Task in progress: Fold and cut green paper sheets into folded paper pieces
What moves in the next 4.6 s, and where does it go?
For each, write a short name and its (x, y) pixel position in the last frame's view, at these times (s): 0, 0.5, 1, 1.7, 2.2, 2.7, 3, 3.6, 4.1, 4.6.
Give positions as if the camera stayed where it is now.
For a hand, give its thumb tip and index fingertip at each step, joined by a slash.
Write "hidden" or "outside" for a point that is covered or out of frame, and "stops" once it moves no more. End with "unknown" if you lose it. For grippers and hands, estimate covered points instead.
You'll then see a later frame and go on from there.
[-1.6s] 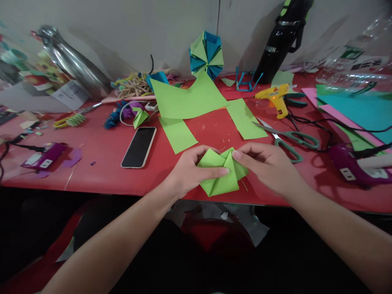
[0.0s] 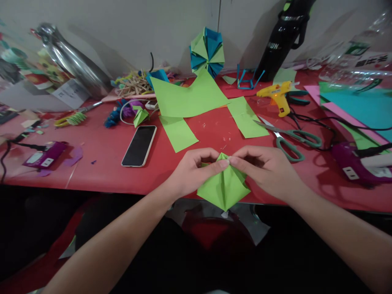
folded green paper piece: (224, 182) (227, 187) (228, 192) (223, 162) (226, 154) (221, 145) (215, 156) (222, 151) (229, 159) (230, 159)
left hand: (232, 163)/(222, 169) (235, 170)/(223, 174) (232, 165)/(223, 175) (212, 143)/(210, 158) (209, 139)/(207, 157) (200, 137)/(203, 148) (199, 146)/(198, 155) (201, 144)/(204, 155) (211, 149)/(210, 162) (214, 149)/(216, 157)
right hand: (229, 162)/(231, 168) (226, 164)/(234, 172) (227, 165)/(233, 173) (230, 160)/(230, 145) (242, 143)/(241, 144) (237, 145)/(237, 146) (255, 141)/(250, 143) (244, 150)/(239, 153) (246, 145)/(242, 148) (249, 143)/(245, 148)

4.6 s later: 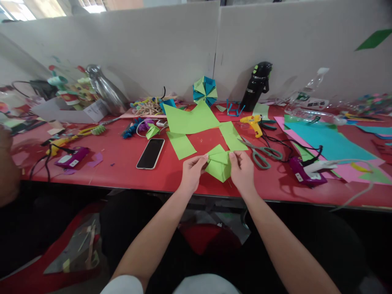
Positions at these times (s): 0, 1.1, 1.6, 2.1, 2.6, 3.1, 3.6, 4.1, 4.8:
folded green paper piece: (219, 163) (218, 167) (220, 165) (223, 165) (217, 159) (224, 169) (223, 170) (216, 163) (225, 171)
left hand: (208, 156)/(209, 162) (218, 164)/(214, 161) (214, 161)/(210, 161) (213, 162)/(213, 160) (205, 155)/(202, 153) (215, 166)/(217, 162) (214, 166)/(216, 162) (205, 159)/(205, 155) (218, 168)/(218, 164)
right hand: (231, 153)/(230, 157) (227, 157)/(225, 157) (229, 153)/(229, 155) (219, 165)/(222, 157) (235, 156)/(237, 153) (217, 169)/(221, 152) (217, 171)/(221, 157) (224, 167)/(226, 156) (218, 171)/(222, 161)

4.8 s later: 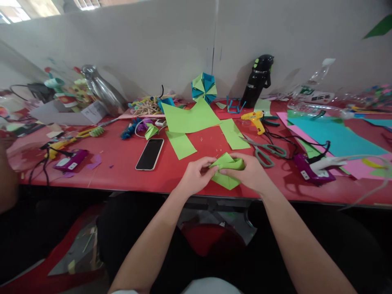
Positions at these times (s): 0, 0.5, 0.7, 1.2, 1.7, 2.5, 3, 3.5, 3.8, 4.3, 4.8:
folded green paper piece: (227, 171) (217, 164) (212, 162) (220, 170) (214, 158) (213, 156) (221, 160) (216, 154) (208, 158) (213, 168) (214, 172)
left hand: (220, 169)/(219, 164) (209, 161)/(205, 156) (205, 160)/(200, 155) (214, 165)/(211, 160) (207, 157)/(202, 154) (205, 155)/(201, 154) (209, 158)/(206, 155) (195, 146)/(202, 146) (211, 161)/(206, 151) (215, 165)/(214, 161) (216, 168)/(215, 162)
right hand: (219, 171)/(223, 161) (227, 166)/(229, 161) (232, 159)/(231, 156) (228, 155)/(226, 155) (228, 158)/(226, 159) (230, 155)/(228, 156) (227, 157)/(225, 160) (230, 161)/(223, 156) (229, 167)/(217, 158) (222, 164)/(221, 164) (221, 162)/(220, 165)

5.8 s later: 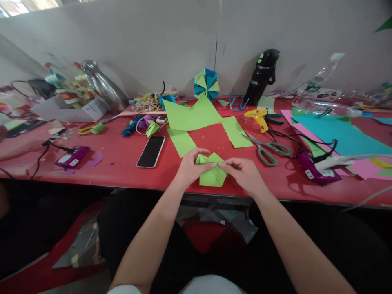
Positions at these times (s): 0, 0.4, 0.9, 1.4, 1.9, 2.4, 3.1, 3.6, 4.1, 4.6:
folded green paper piece: (212, 170) (212, 162) (214, 150) (219, 153) (217, 167) (217, 167) (217, 169) stops
left hand: (217, 163)/(210, 154) (215, 162)/(208, 149) (207, 152)/(201, 148) (217, 161)/(211, 154) (215, 166)/(209, 154) (213, 167)/(211, 153) (212, 165)/(212, 156) (217, 163)/(211, 163) (208, 163)/(211, 166) (208, 168)/(210, 166)
right hand: (219, 164)/(220, 168) (225, 159)/(226, 167) (220, 163)/(220, 168) (224, 160)/(221, 158) (221, 165)/(221, 151) (224, 163)/(224, 155) (222, 163)/(219, 153) (220, 163)/(223, 163) (225, 162)/(219, 163) (224, 173)/(216, 168)

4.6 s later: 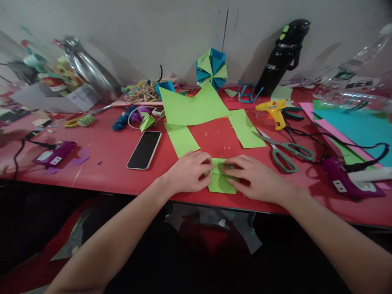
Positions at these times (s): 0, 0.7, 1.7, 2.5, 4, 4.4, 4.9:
left hand: (211, 173)/(213, 170) (212, 178)/(220, 178) (215, 187)/(222, 174) (213, 187)/(225, 174) (213, 194)/(238, 187) (214, 193)/(236, 185) (211, 193)/(235, 186)
right hand: (231, 179)/(220, 172) (230, 182)/(221, 175) (233, 181)/(220, 171) (245, 170)/(241, 164) (236, 196)/(238, 167) (236, 198)/(235, 169) (233, 207)/(232, 169)

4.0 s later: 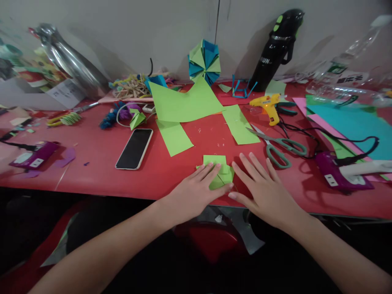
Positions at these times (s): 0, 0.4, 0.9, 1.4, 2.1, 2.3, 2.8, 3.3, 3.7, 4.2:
folded green paper piece: (217, 172) (217, 172) (218, 173) (218, 173) (218, 173) (217, 174) (214, 177) (214, 179) (213, 151) (211, 158)
left hand: (207, 193)/(232, 185) (207, 192)/(230, 183) (205, 192)/(229, 184) (203, 189)/(225, 182) (211, 183)/(220, 177) (210, 171)/(216, 171) (206, 170)/(206, 160) (205, 171)/(212, 167) (202, 156)/(211, 157) (207, 171)/(209, 174)
right hand: (230, 195)/(232, 165) (230, 197)/(229, 167) (228, 205)/(226, 166) (235, 170)/(230, 161) (227, 173)/(227, 171) (222, 166)/(225, 163) (220, 170)/(222, 164) (220, 168)/(219, 169) (226, 158)/(214, 158) (217, 170)/(212, 172)

